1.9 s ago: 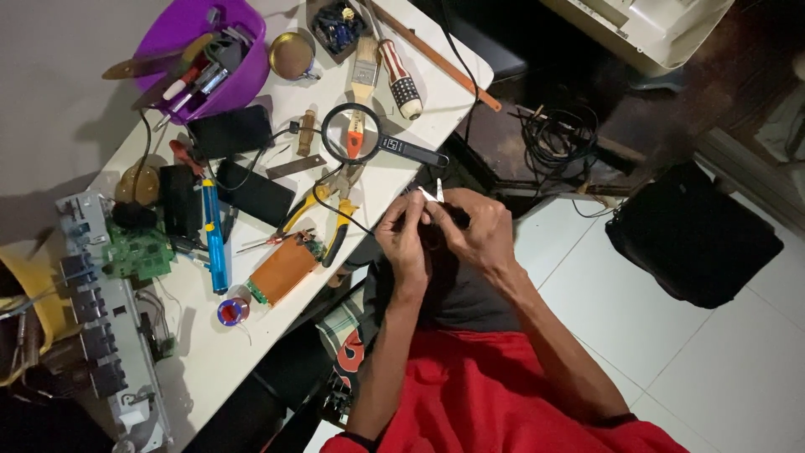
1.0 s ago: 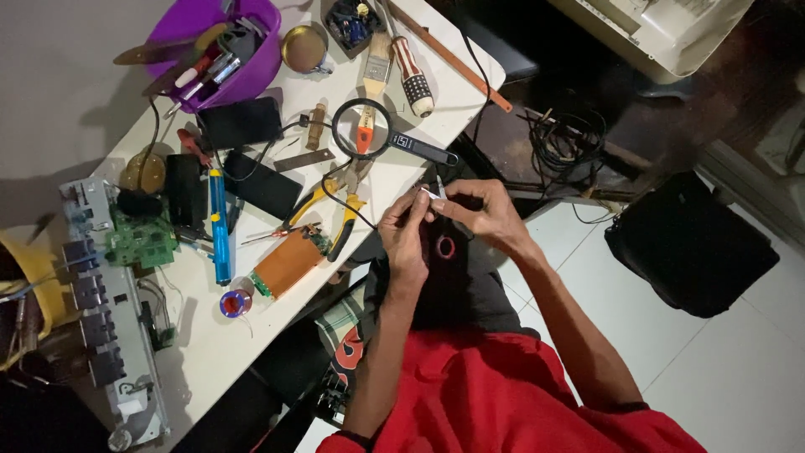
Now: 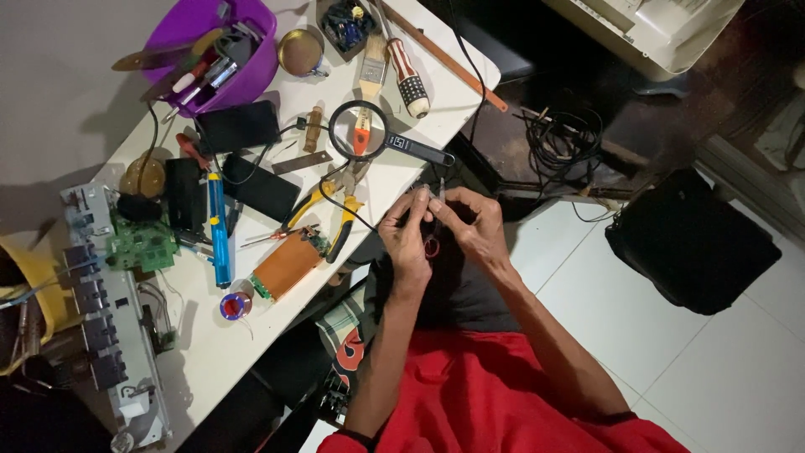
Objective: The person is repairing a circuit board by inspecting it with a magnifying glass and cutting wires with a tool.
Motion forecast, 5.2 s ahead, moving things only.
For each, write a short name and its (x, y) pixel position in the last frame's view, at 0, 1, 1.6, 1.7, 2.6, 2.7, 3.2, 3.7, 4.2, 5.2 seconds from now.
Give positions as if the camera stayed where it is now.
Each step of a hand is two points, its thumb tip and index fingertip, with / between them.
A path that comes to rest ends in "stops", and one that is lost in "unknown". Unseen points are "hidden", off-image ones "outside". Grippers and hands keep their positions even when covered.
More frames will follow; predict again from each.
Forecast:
small red-handled scissors: (438, 214) (469, 199) (477, 193) (490, 177) (437, 215) (438, 215) (436, 212) (436, 214) (466, 188) (439, 215)
right hand: (434, 205)/(438, 207) (444, 190)/(441, 184) (449, 180)/(446, 176) (463, 166)/(466, 169) (429, 202)/(436, 186) (431, 201)/(436, 186) (432, 196)/(434, 191) (435, 197)/(439, 195) (471, 173)/(473, 173) (434, 199)/(438, 198)

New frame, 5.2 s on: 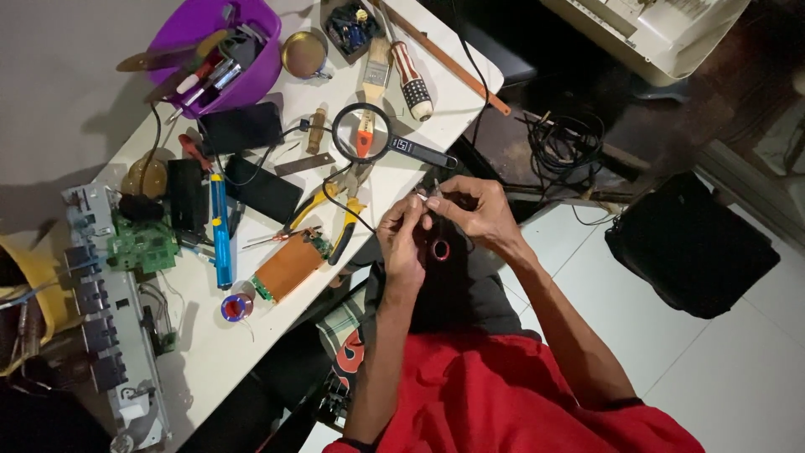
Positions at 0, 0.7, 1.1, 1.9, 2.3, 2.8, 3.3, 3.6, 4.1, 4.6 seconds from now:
small red-handled scissors: (439, 216) (460, 206) (438, 223) (463, 195) (469, 198) (461, 198) (475, 201) (453, 217) stops
left hand: (414, 196)/(420, 200) (406, 201)/(415, 205) (406, 200)/(415, 205) (410, 202)/(420, 213) (411, 208)/(417, 213) (422, 210)/(424, 213) (434, 207)/(437, 203) stops
right hand: (434, 201)/(438, 200) (460, 179)/(467, 180) (429, 206)/(436, 201) (448, 182)/(452, 183) (438, 208)/(448, 201) (432, 208)/(431, 201) (445, 203)/(452, 205) (448, 204)/(457, 218) (437, 208)/(444, 211) (444, 207)/(447, 198)

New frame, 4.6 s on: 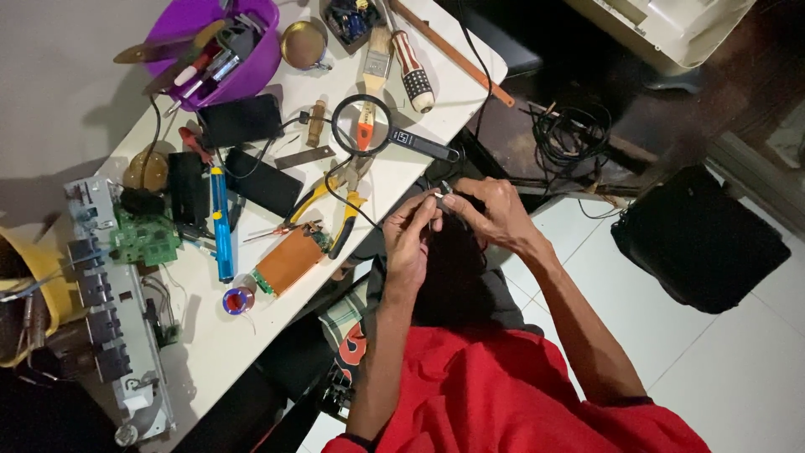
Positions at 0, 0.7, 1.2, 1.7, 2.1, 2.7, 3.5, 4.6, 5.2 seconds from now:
small red-handled scissors: (457, 206) (465, 205) (454, 208) (451, 202) (456, 197) (461, 188) (474, 181) (462, 189) (469, 186)
left hand: (432, 201)/(436, 192) (426, 202)/(431, 197) (429, 199)/(433, 198) (428, 200)/(430, 192) (432, 191)/(432, 183) (437, 176)/(438, 175) (435, 180)/(438, 178) (439, 181)/(441, 171) (443, 181)/(446, 170)
right hand: (447, 200)/(450, 191) (456, 197)/(463, 203) (440, 208)/(443, 206) (441, 201)/(441, 207) (443, 187)/(449, 207) (455, 172)/(461, 188) (467, 174)/(482, 195) (455, 173)/(459, 186) (459, 171)/(466, 188)

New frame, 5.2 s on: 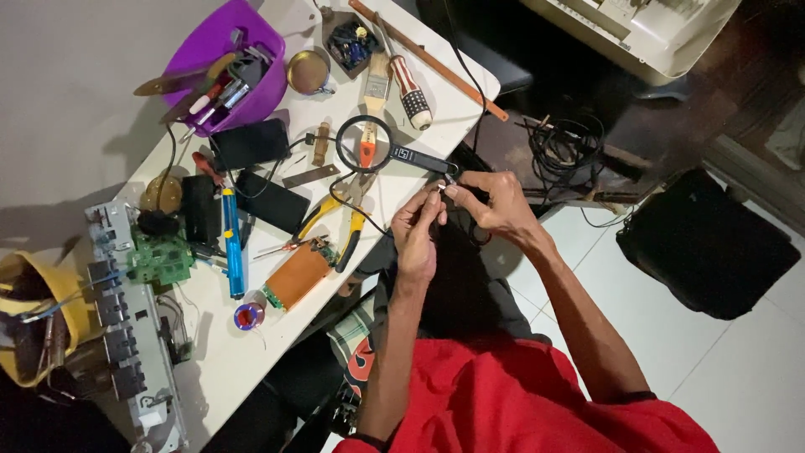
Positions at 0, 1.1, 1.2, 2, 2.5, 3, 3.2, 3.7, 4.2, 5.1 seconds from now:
small red-handled scissors: (463, 198) (470, 198) (470, 197) (489, 200) (464, 209) (466, 206) (467, 205) (487, 203) (458, 212) (490, 200)
left hand: (438, 194)/(441, 183) (446, 193)/(450, 185) (446, 191)/(450, 184) (435, 200)/(438, 186) (439, 200)/(441, 192) (442, 203)/(445, 192) (442, 203)/(445, 194) (430, 209)/(435, 200) stops
right hand: (453, 183)/(460, 199) (457, 181)/(472, 198) (459, 182)/(469, 190) (476, 187)/(495, 205) (451, 194)/(465, 215) (452, 191)/(466, 209) (459, 186)/(475, 204) (474, 192)/(485, 208) (443, 204)/(458, 220) (460, 200)/(484, 199)

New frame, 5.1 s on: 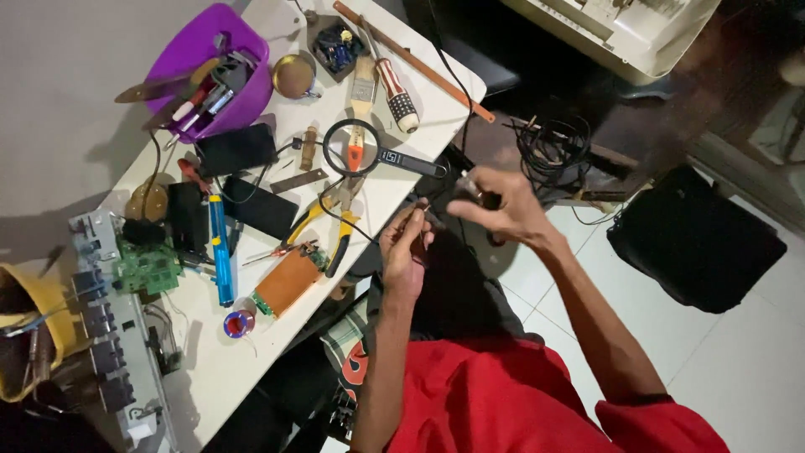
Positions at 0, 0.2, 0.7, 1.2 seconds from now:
small red-handled scissors: (478, 200) (467, 205) (460, 198) (493, 186)
right hand: (448, 201)/(473, 199) (439, 210)/(441, 197) (443, 198)/(460, 205) (466, 185)/(465, 183)

